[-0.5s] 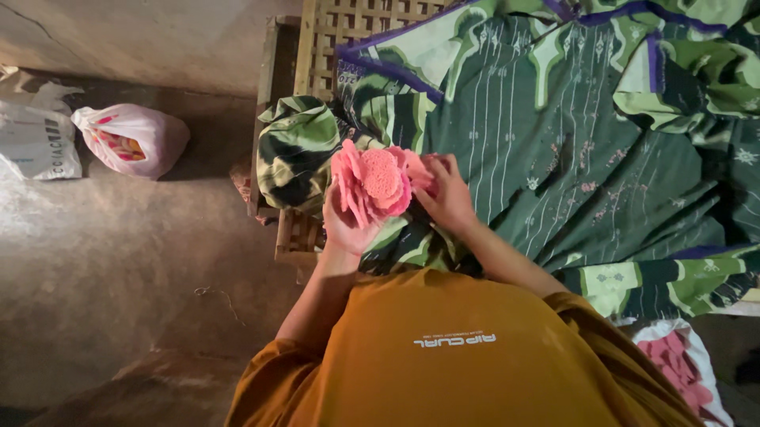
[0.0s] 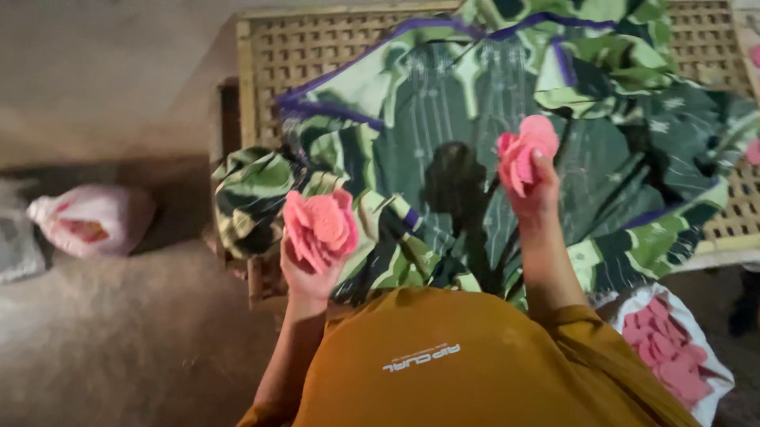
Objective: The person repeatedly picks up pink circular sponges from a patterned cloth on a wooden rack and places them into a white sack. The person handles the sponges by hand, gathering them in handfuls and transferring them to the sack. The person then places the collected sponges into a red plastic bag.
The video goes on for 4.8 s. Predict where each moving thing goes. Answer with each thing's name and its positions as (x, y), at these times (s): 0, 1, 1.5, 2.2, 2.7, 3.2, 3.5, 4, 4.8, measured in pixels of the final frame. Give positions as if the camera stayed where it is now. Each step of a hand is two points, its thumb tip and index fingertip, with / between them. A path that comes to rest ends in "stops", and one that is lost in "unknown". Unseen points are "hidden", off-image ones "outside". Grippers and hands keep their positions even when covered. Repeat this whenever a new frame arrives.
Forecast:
large bunch of pink sponges: (319, 228) (414, 229) (506, 226) (498, 237) (456, 277) (444, 256) (458, 243) (469, 227) (484, 224)
small bunch of pink sponges: (527, 153) (514, 212) (575, 231) (575, 215) (524, 223) (520, 234) (534, 230) (543, 229) (557, 236)
left hand: (287, 217)/(316, 196) (384, 223)/(410, 205) (477, 223)/(490, 208) (459, 243)/(481, 222) (415, 287)/(436, 242) (406, 258)/(425, 234) (423, 237)/(451, 215) (431, 221)/(455, 201) (442, 213)/(469, 194)
right hand: (536, 153)/(519, 142) (528, 213)/(512, 193) (587, 231)/(563, 217) (598, 215)/(569, 201) (542, 223)/(506, 210) (537, 233)/(509, 222) (553, 229)/(526, 216) (560, 230)/(539, 220) (576, 235)/(544, 220)

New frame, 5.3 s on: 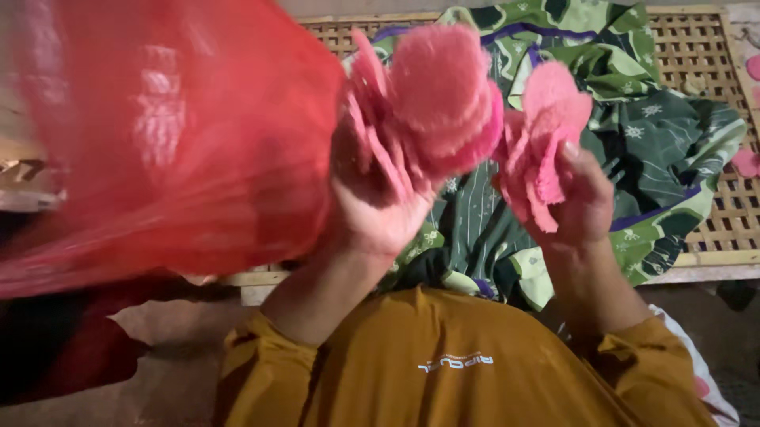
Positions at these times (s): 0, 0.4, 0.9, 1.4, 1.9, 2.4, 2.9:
large bunch of pink sponges: (425, 107) (168, 53) (135, 97) (165, 93) hidden hidden hidden
small bunch of pink sponges: (541, 140) (305, 41) (147, 47) (189, 54) hidden hidden hidden
red plastic bag: (178, 142) (178, 142) (178, 142) (178, 142) (75, 76) outside hidden
left hand: (340, 120)/(376, 74) (76, 83)/(87, 49) (153, 102)/(142, 99) (185, 201)/(141, 143) (144, 196)/(145, 184) (163, 102)/(168, 53) unknown
right hand: (567, 149)/(506, 123) (320, 6)/(285, 8) (135, 45)/(136, 1) (195, 76)/(196, 32) (251, 142)/(213, 97) (303, 150)/(290, 132) (407, 168)/(404, 163)

